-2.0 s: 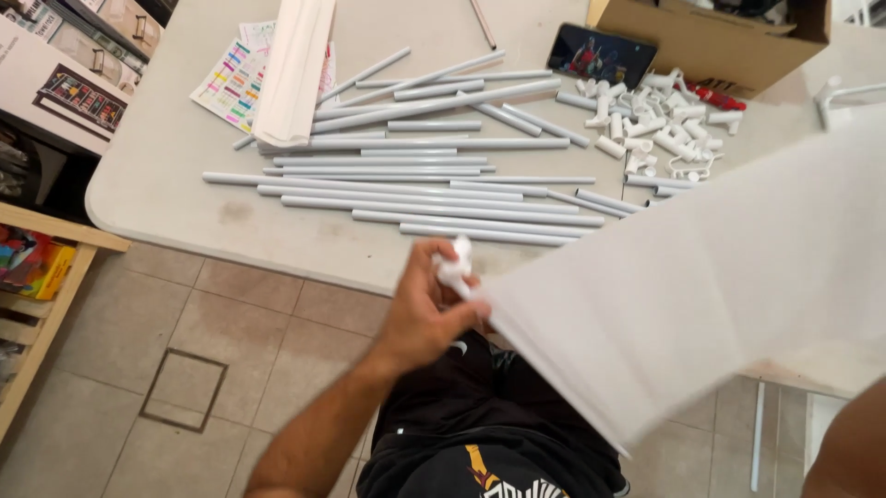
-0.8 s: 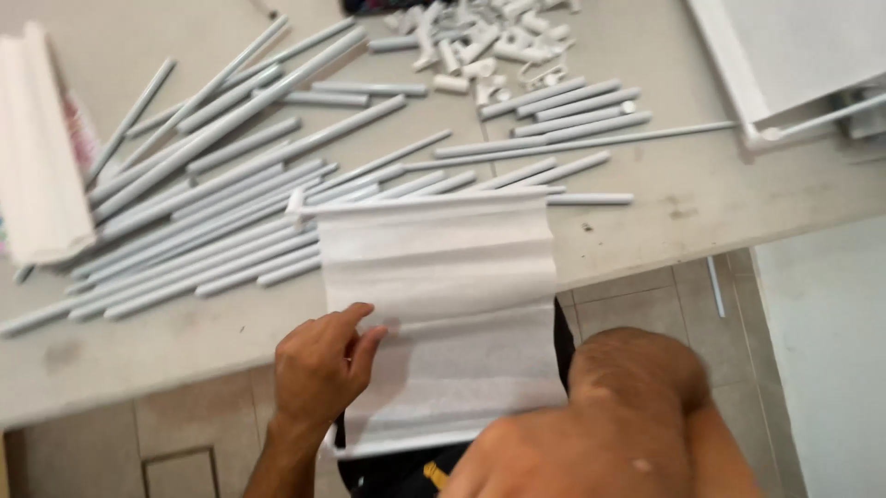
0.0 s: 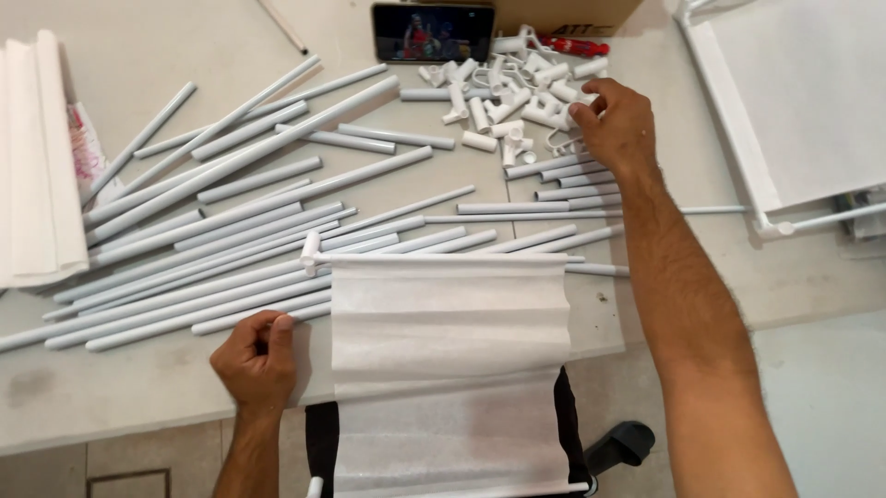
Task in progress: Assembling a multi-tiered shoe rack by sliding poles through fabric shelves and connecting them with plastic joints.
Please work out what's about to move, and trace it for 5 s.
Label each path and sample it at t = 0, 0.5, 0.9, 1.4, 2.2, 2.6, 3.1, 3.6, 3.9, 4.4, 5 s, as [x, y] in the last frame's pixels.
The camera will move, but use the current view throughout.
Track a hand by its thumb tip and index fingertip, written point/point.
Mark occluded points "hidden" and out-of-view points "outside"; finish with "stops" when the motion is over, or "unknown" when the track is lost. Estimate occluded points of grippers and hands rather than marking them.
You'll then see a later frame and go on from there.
white fabric shelf with poles: [451, 380] [451, 380] [451, 380] [451, 380] [452, 368] [453, 391] [453, 409] [449, 419] [445, 423] [431, 413] [403, 387]
white plastic connector: [587, 101] [657, 114] [629, 299] [621, 290] [643, 286] [639, 313] [660, 336] [648, 357] [635, 358] [590, 353] [498, 255]
left hand: [281, 315]/[283, 316] [284, 318]/[286, 320] [357, 360]/[363, 361] [516, 457]/[519, 443] [512, 267]/[513, 259] [542, 321]/[519, 313] [541, 350]/[510, 344] [529, 361]/[501, 360] [514, 358]/[497, 362] [493, 353]/[479, 353] [423, 286]/[441, 268]
right hand: [579, 105]/[584, 93] [671, 107]/[678, 108] [653, 277]/[651, 283] [647, 277]/[644, 278] [642, 275]/[639, 273] [672, 308]/[629, 290] [654, 352]/[641, 318] [625, 366]/[616, 339] [611, 361]/[605, 345] [559, 362]/[562, 323] [545, 307]/[550, 301]

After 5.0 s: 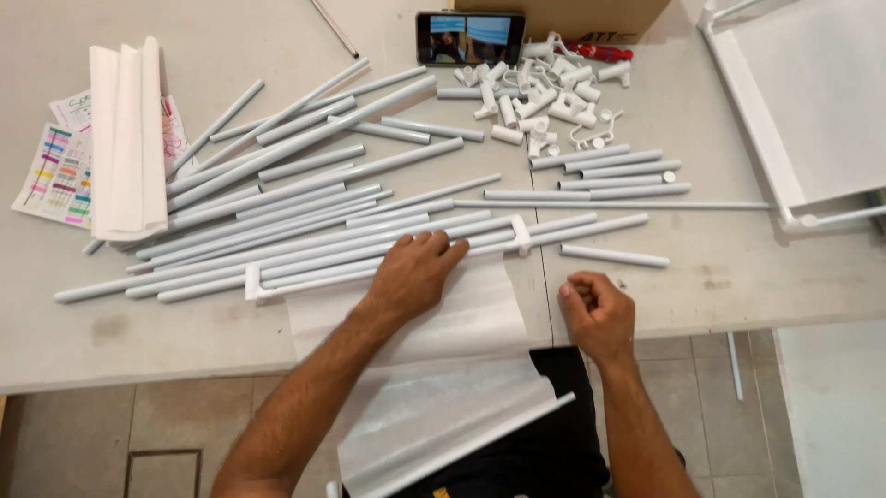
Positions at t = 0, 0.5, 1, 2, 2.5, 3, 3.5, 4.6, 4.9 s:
white fabric shelf with poles: [426, 362] [412, 319] [412, 303] [429, 314] [428, 322] [433, 316] [430, 314] stops
left hand: [450, 261]/[467, 245] [440, 239]/[446, 249] [430, 242]/[445, 242] [433, 249]/[449, 250] [431, 251]/[447, 252] [435, 250]/[450, 251] [441, 243]/[451, 249] [450, 243]/[448, 251] [451, 240]/[449, 249]
right hand: [564, 286]/[569, 281] [556, 288]/[558, 297] [572, 310]/[576, 310] [557, 284]/[557, 294] stops

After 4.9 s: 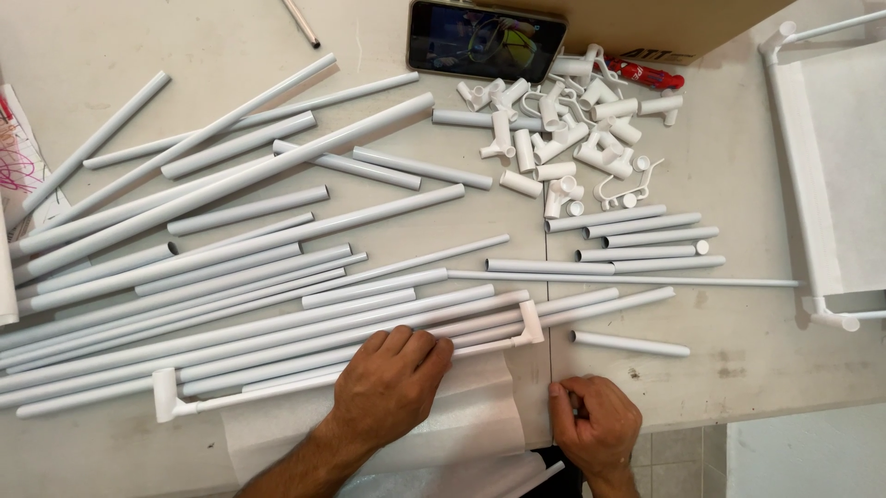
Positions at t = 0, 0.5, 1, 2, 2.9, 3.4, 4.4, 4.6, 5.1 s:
white fabric shelf with poles: [408, 454] [395, 458] [399, 464] outside [395, 464] outside [414, 491] [408, 478] outside
white plastic connector: [530, 322] [530, 322] [532, 314] [526, 324] [533, 331] [533, 331] [533, 331] [526, 308] [565, 311]
white plastic connector: [501, 134] [501, 134] [475, 99] [673, 445] [599, 497] outside outside outside [591, 495]
left hand: [441, 345]/[437, 353] [418, 348]/[435, 352] [443, 354]/[443, 347] [430, 378]/[441, 364] outside outside [475, 418]/[464, 413] [417, 343]/[409, 333] [438, 397]/[420, 409]
right hand: [562, 381]/[561, 394] [515, 163]/[516, 137] [468, 109]/[482, 86] [704, 456]/[694, 454] outside/[576, 497] outside outside outside/[596, 497] outside/[591, 474]

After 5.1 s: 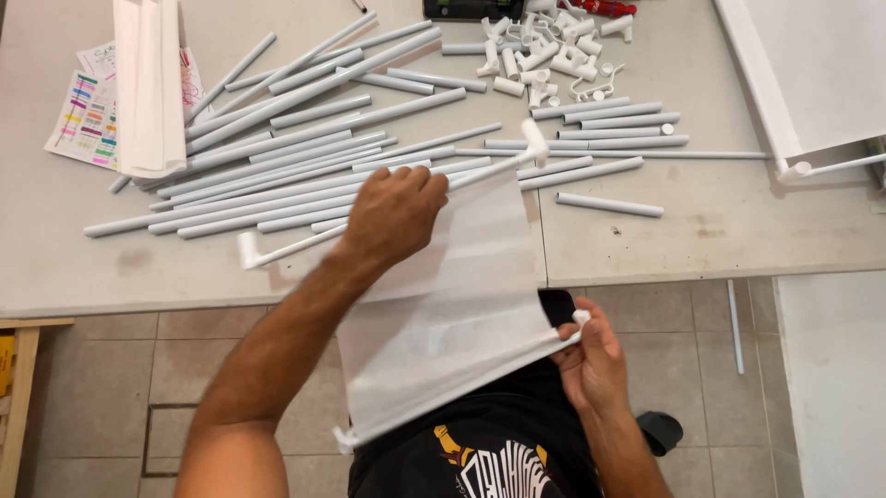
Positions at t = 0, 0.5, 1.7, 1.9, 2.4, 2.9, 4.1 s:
white fabric shelf with poles: [429, 297] [492, 303] [484, 318] [474, 324] [450, 327] [456, 331] [466, 326]
white plastic connector: [533, 141] [322, 410] hidden hidden [344, 424] hidden [332, 444]
white plastic connector: [580, 321] [703, 162] [584, 185] [576, 186] stops
long thin white pole: [609, 154] [609, 154] [609, 154] [609, 154] [609, 154] [620, 149] [295, 11]
left hand: [442, 196]/[429, 199] [347, 232]/[340, 233] [458, 175]/[452, 167] [458, 216]/[459, 205] [481, 180]/[485, 176] [495, 158]/[495, 142] [306, 61]/[323, 78]
right hand: [594, 321]/[578, 303] [709, 152]/[694, 148] [578, 216]/[598, 197] [577, 219]/[594, 197] [575, 221]/[590, 204] stops

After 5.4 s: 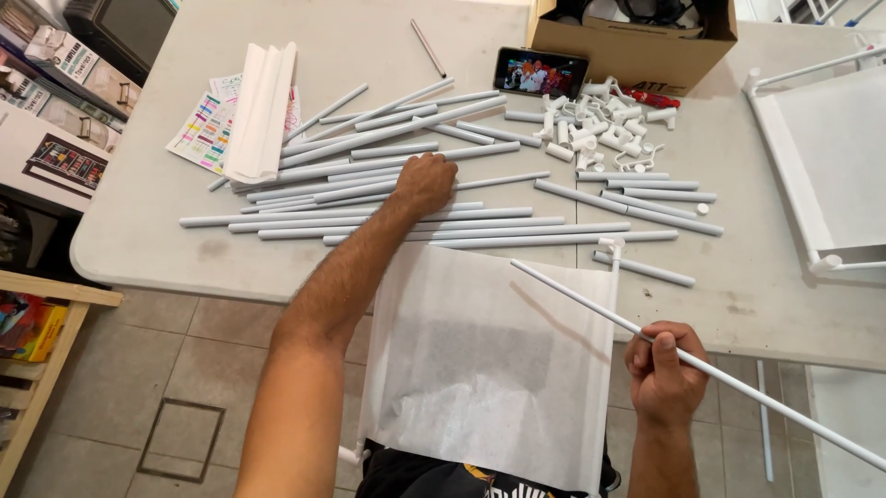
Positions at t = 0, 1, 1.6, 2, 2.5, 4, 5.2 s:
long thin white pole: [699, 364] [625, 210] [558, 250] [488, 217] [704, 174] [768, 222] hidden
long thin white pole: [404, 192] [512, 178] [530, 257] [463, 228] [701, 171] [759, 219] hidden
pair of thin white poles: [339, 196] [339, 196] [339, 196] [339, 196] [339, 196] [339, 196] [360, 193]
left hand: [447, 186]/[447, 181] [497, 114]/[521, 128] [531, 250]/[539, 237] [472, 244]/[479, 246] [499, 264]/[499, 217] [466, 286]/[476, 266] [370, 192]/[379, 195]
right hand: [666, 332]/[644, 335] [572, 318]/[531, 316] [511, 370]/[485, 380] [494, 413]/[486, 387] [671, 349]/[667, 338] [784, 337]/[806, 340] [647, 302]/[648, 304]

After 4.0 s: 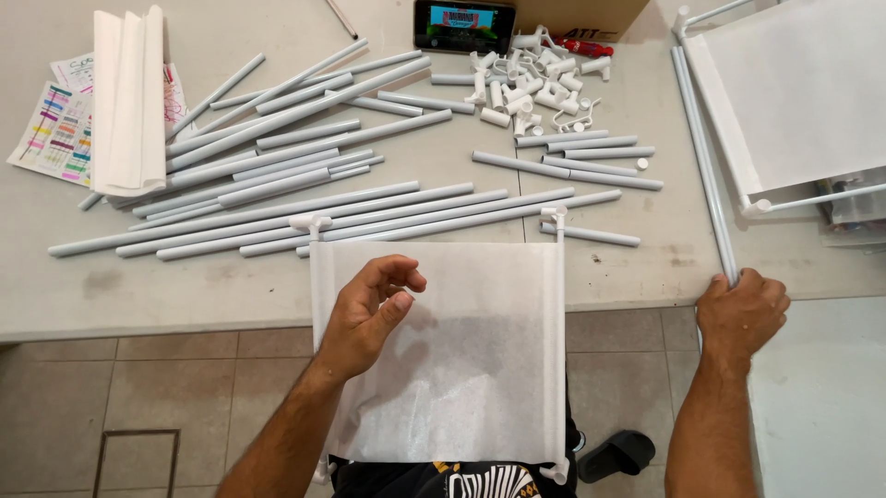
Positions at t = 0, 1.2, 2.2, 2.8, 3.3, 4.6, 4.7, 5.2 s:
long thin white pole: [712, 187] hidden [672, 193] stops
long thin white pole: [705, 187] hidden [670, 201] stops
pair of thin white poles: [256, 192] [275, 188] [278, 191] [283, 181] [277, 179] [283, 298] [355, 328] [390, 293]
left hand: [406, 296]/[415, 268] [288, 185]/[299, 188] [337, 180]/[341, 192] [346, 165]/[355, 159] [353, 184]/[356, 187] [231, 216]/[256, 193] [312, 242]/[321, 216] [301, 268]/[339, 244]
right hand: [722, 281]/[742, 282] [597, 266]/[598, 267] [598, 268]/[596, 269] [600, 268]/[598, 270] [599, 269]/[597, 270] [583, 298]/[581, 290] [523, 389]/[507, 322] [495, 355]/[494, 342]

